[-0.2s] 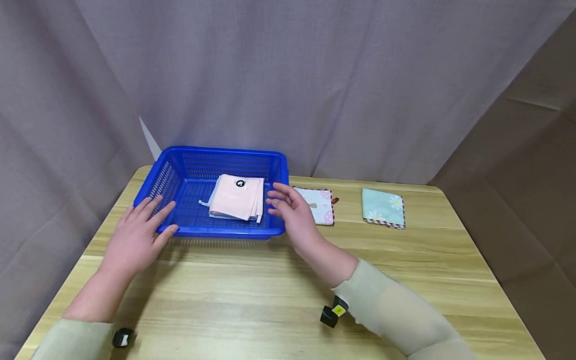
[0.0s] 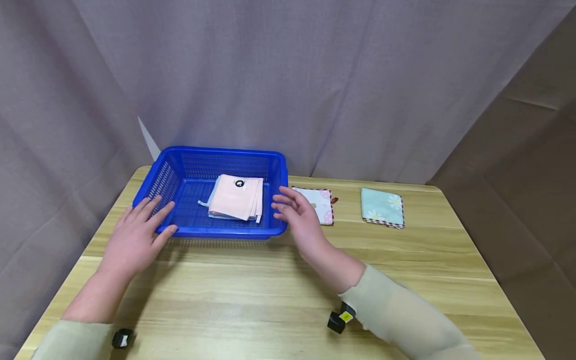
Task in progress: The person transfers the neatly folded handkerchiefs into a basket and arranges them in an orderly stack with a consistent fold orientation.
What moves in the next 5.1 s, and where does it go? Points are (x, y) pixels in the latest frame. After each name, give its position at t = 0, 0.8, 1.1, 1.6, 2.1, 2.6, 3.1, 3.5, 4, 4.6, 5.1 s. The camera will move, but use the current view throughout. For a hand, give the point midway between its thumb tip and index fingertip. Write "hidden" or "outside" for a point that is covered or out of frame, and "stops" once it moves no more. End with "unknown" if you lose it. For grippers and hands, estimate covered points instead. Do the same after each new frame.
right hand: (289, 196) (320, 215) (330, 225) (339, 226) (342, 216) (346, 210) (346, 202) (340, 202) (338, 198) (331, 206) (331, 207)

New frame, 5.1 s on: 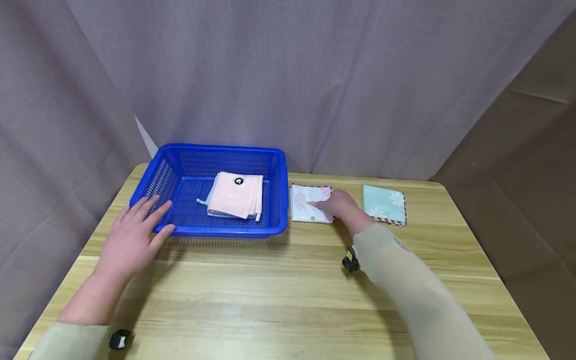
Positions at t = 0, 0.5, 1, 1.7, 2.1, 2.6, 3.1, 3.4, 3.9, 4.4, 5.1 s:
white patterned handkerchief with striped trim: (311, 204) (310, 202) (308, 201) (309, 200) (312, 200) (313, 201) (314, 202) (317, 201) (323, 201) (326, 201) (324, 195)
right hand: (332, 205) (332, 201) (327, 199) (331, 195) (333, 195) (334, 196) (336, 196) (340, 195) (345, 196) (348, 195) (346, 190)

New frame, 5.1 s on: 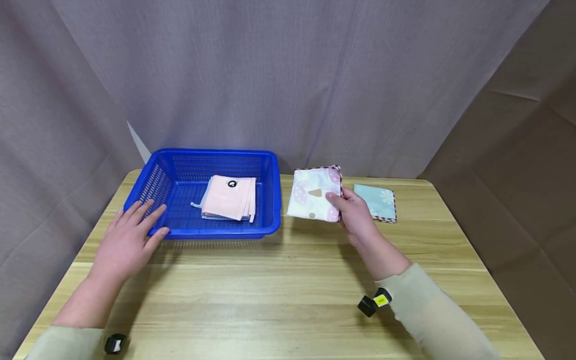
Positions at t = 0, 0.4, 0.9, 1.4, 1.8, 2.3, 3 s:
white patterned handkerchief with striped trim: (315, 194) (310, 192) (297, 190) (285, 189) (277, 187) (268, 184) (256, 183)
right hand: (336, 189) (331, 186) (319, 185) (307, 183) (299, 181) (289, 179) (277, 178)

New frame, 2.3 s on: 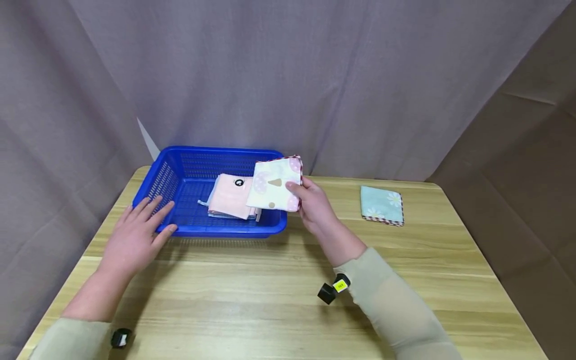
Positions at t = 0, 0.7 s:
white patterned handkerchief with striped trim: (275, 184) (263, 182)
right hand: (296, 179) (284, 177)

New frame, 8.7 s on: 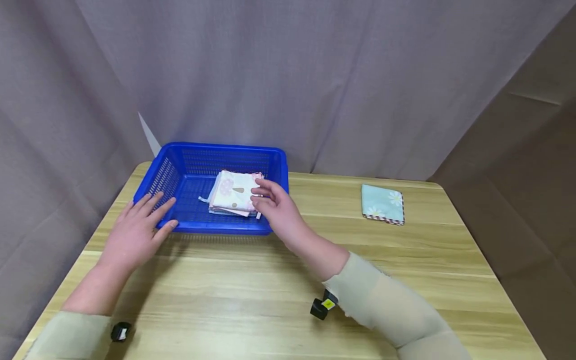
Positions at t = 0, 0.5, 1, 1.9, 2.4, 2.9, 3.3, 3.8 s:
right hand: (265, 190) (282, 210) (306, 231) (340, 250) (352, 249) (370, 244) (382, 235) (393, 222)

